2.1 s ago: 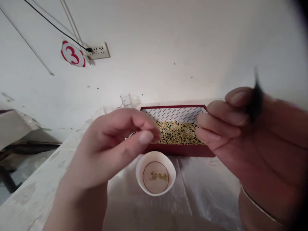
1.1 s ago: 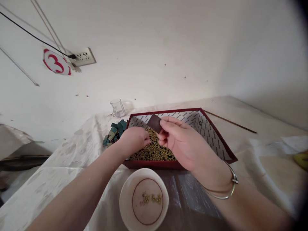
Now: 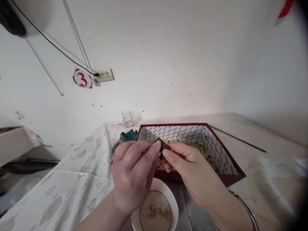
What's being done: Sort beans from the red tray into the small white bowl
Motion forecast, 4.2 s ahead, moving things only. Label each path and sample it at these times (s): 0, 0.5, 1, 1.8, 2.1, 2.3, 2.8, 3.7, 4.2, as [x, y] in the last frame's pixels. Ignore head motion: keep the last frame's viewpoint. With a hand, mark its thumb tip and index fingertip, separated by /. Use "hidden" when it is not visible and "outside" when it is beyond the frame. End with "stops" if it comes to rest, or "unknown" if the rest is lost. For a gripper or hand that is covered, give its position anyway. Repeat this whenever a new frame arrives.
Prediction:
small dark brown square card: [163, 147] [164, 150] [164, 151] [167, 139] [167, 139] [167, 138] [166, 138] [160, 146] [159, 147]
right hand: [163, 151]/[167, 165] [165, 155]/[165, 168] [164, 146]/[166, 157] [170, 140]/[170, 146] [169, 140]/[170, 147] [169, 140]/[169, 146] [168, 139]/[167, 146] [162, 149]/[166, 162] [162, 149]/[166, 163]

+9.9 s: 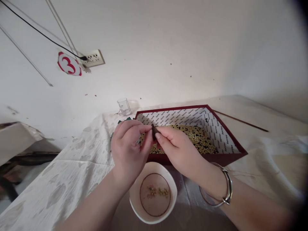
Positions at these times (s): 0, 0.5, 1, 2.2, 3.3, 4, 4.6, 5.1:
small dark brown square card: [154, 131] [153, 132] [155, 129] [163, 121] [161, 125] [158, 128] stops
left hand: [148, 132]/[149, 128] [147, 130]/[149, 128] [149, 132]/[150, 129] [152, 140]/[149, 145] [156, 148]/[152, 146] [151, 130]/[152, 126] stops
right hand: [156, 134]/[158, 145] [156, 134]/[155, 144] [157, 133]/[157, 143] [167, 123]/[163, 131] [165, 126]/[162, 134] [161, 129]/[159, 137] [158, 132]/[156, 141] [159, 132]/[156, 140]

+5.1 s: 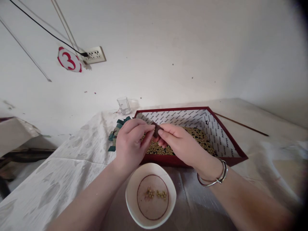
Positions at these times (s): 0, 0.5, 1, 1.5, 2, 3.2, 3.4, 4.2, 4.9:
left hand: [151, 132]/[154, 127] [150, 131]/[151, 129] [149, 130]/[150, 129] [151, 134]/[153, 134] [150, 133]/[152, 134] [150, 132]/[151, 131] [150, 133]/[152, 131] [151, 133]/[154, 129] [151, 134]/[155, 132]

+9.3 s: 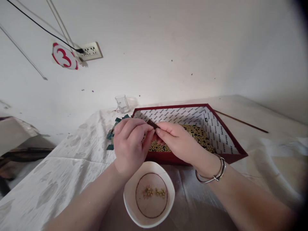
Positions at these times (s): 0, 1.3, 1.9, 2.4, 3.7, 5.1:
left hand: [150, 131]/[152, 130] [147, 130]/[148, 129] [150, 173]/[151, 176] [152, 162]/[150, 167] [152, 151]/[148, 148] [149, 129]/[151, 124]
right hand: [156, 130]/[155, 139] [156, 130]/[157, 140] [160, 126]/[157, 135] [160, 126]/[158, 135] [161, 125]/[159, 135] [156, 131]/[154, 139]

